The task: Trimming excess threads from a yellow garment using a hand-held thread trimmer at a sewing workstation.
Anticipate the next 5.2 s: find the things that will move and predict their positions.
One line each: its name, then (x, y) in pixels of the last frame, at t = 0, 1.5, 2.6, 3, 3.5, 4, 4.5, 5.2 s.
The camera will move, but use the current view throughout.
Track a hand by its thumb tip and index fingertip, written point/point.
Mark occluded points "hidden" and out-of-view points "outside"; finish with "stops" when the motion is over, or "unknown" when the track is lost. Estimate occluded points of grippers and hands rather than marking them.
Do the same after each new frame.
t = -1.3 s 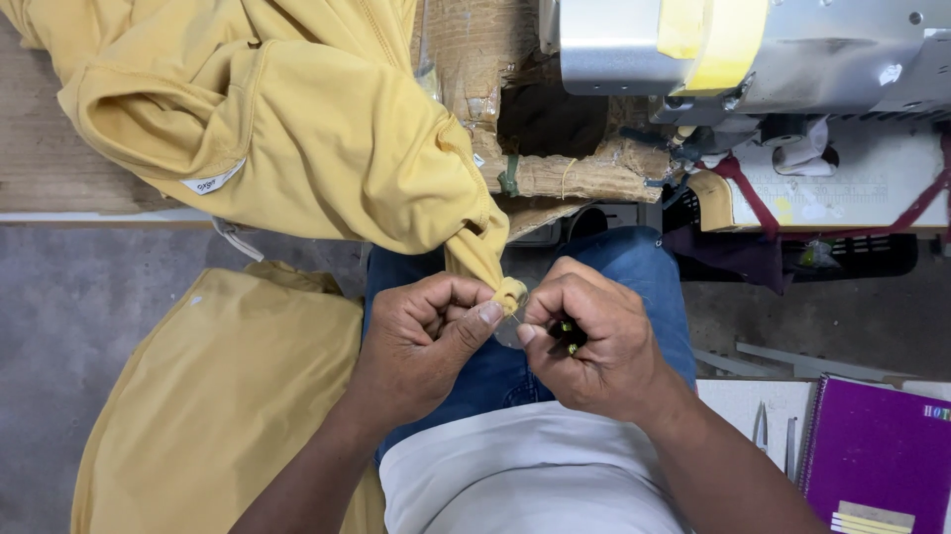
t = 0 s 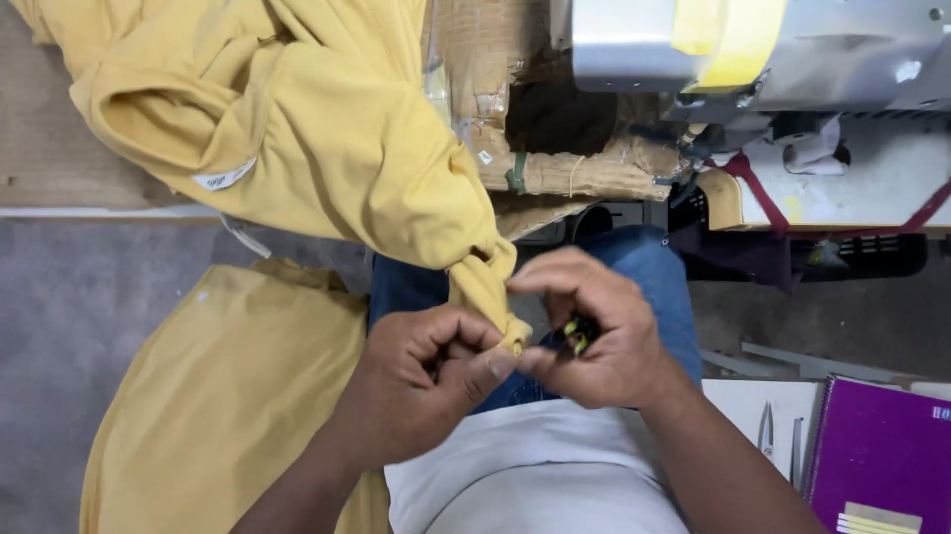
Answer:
yellow shirt with white neck label: (312, 119) (308, 131) (310, 133) (310, 135) (318, 139) stops
black thread trimmer: (576, 335) (545, 462) (520, 346) (528, 347) (545, 341) (550, 352) (510, 367) (512, 366)
left hand: (508, 356)/(494, 367) (441, 376)/(437, 404) (461, 407)/(432, 397) (488, 381)/(459, 390) (454, 378)/(457, 396) (474, 375)/(475, 380) (482, 376)/(479, 380) (490, 376)/(483, 379)
right hand: (523, 349)/(519, 293) (498, 429)/(530, 436) (472, 359)/(467, 356) (483, 361)/(481, 364) (497, 348)/(496, 355) (523, 381)/(522, 304) (506, 376)/(506, 343) (514, 372)/(509, 347)

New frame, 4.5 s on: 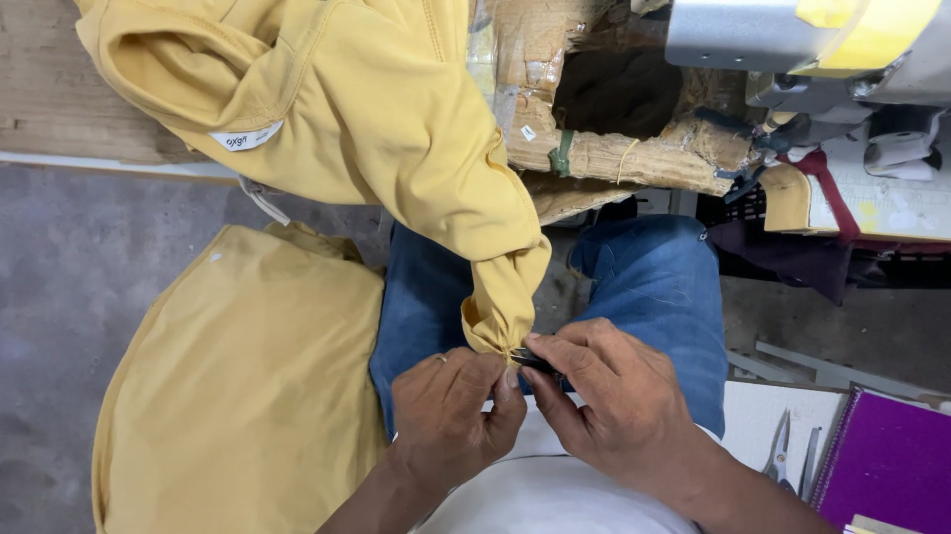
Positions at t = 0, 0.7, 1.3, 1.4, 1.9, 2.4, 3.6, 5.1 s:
yellow shirt with white neck label: (354, 104) (353, 105) (352, 109) (351, 110) (351, 109) (357, 110) (362, 85) outside
black thread trimmer: (538, 363) (539, 362) (533, 376) (531, 376) (537, 383) (540, 392) (703, 357) (661, 241)
left hand: (506, 369)/(502, 372) (514, 370)/(506, 372) (519, 381)/(514, 373) (519, 384)/(514, 377) (522, 394)/(517, 386) (526, 418)/(516, 413) (479, 290)/(468, 256) unknown
right hand: (532, 372)/(535, 338) (540, 368)/(538, 342) (538, 371)/(531, 349) (539, 372)/(532, 354) (547, 375)/(536, 356) (538, 400)/(541, 373) (644, 340)/(653, 331) (623, 234)/(618, 240)

